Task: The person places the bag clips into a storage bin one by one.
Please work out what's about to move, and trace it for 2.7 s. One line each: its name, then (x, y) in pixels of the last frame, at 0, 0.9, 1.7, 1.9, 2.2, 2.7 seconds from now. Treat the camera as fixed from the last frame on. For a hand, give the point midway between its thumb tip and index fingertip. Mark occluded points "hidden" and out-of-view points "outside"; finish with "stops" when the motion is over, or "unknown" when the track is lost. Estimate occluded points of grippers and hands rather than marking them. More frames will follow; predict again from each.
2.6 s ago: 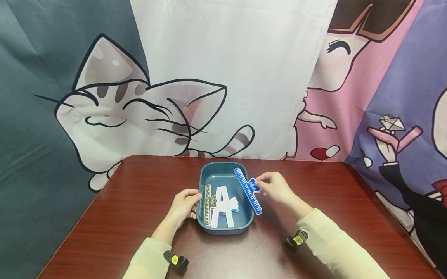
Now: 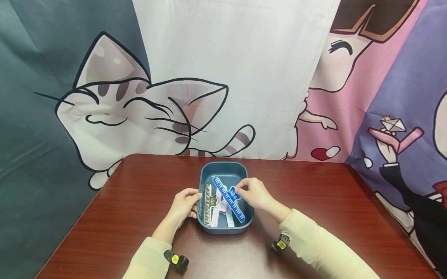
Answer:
blue piano-key bag clip: (229, 198) (227, 204) (226, 207) (225, 208) (225, 209) (223, 211)
right hand: (235, 191) (231, 196) (229, 199) stops

